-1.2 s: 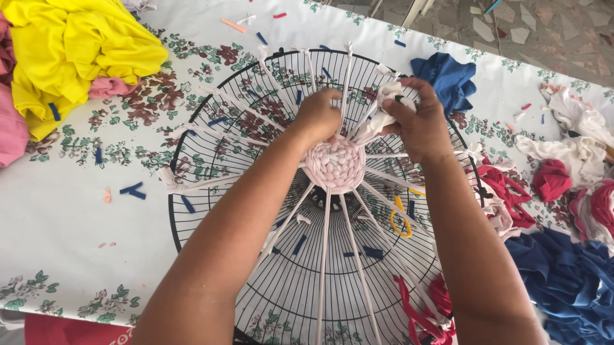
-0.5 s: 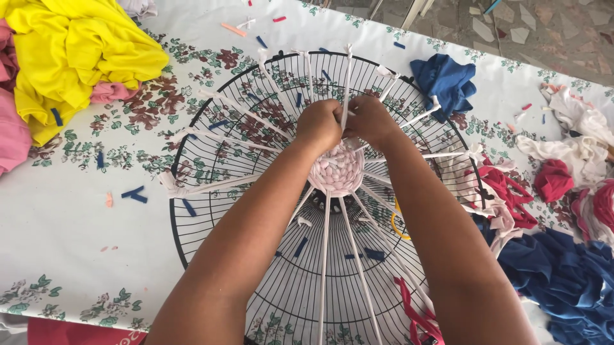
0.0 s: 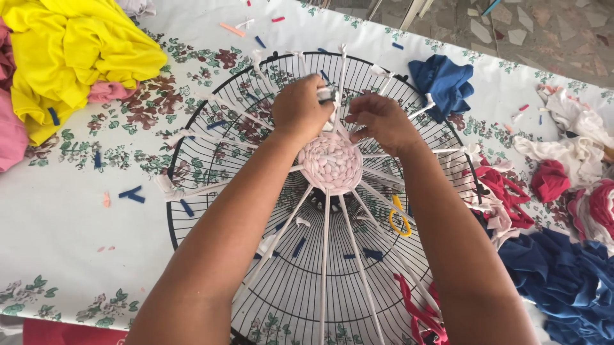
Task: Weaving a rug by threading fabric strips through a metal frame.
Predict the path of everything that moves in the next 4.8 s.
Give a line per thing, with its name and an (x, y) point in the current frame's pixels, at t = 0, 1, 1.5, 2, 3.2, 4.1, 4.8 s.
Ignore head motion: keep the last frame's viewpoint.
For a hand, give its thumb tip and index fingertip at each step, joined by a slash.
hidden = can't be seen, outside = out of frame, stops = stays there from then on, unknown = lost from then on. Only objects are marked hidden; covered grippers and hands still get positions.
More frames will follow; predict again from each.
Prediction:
white fabric strip bundle: (328, 103) (314, 141) (295, 132) (306, 94) (298, 124) (289, 126) (301, 160)
left hand: (326, 104)/(322, 94) (297, 149)/(288, 146) (304, 119)/(305, 90) (305, 74)/(318, 80) (282, 137)/(281, 142) (282, 129)/(299, 118) (295, 171)/(290, 168)
right hand: (358, 120)/(349, 104) (341, 136)/(342, 130) (332, 117)/(324, 113) (299, 131)/(307, 72) (319, 126)/(320, 127) (323, 125)/(318, 121) (309, 134)/(308, 128)

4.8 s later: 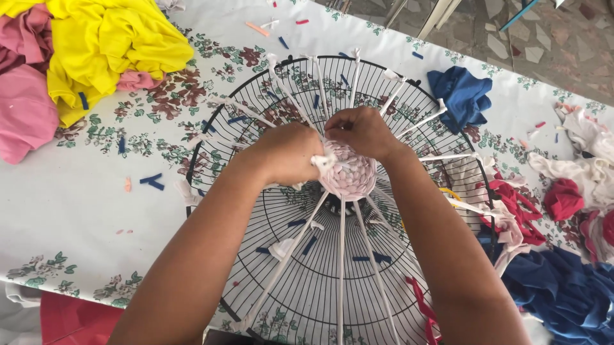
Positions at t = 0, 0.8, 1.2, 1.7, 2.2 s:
white fabric strip bundle: (322, 162) (322, 129) (329, 114) (285, 149) (302, 163)
left hand: (316, 172)/(311, 169) (312, 78)/(323, 97) (278, 154)/(276, 162) (278, 179)/(276, 170) (295, 168)/(284, 172)
right hand: (329, 137)/(328, 131) (306, 163)/(315, 78) (340, 115)/(334, 104) (309, 156)/(286, 141) (307, 144)/(291, 136)

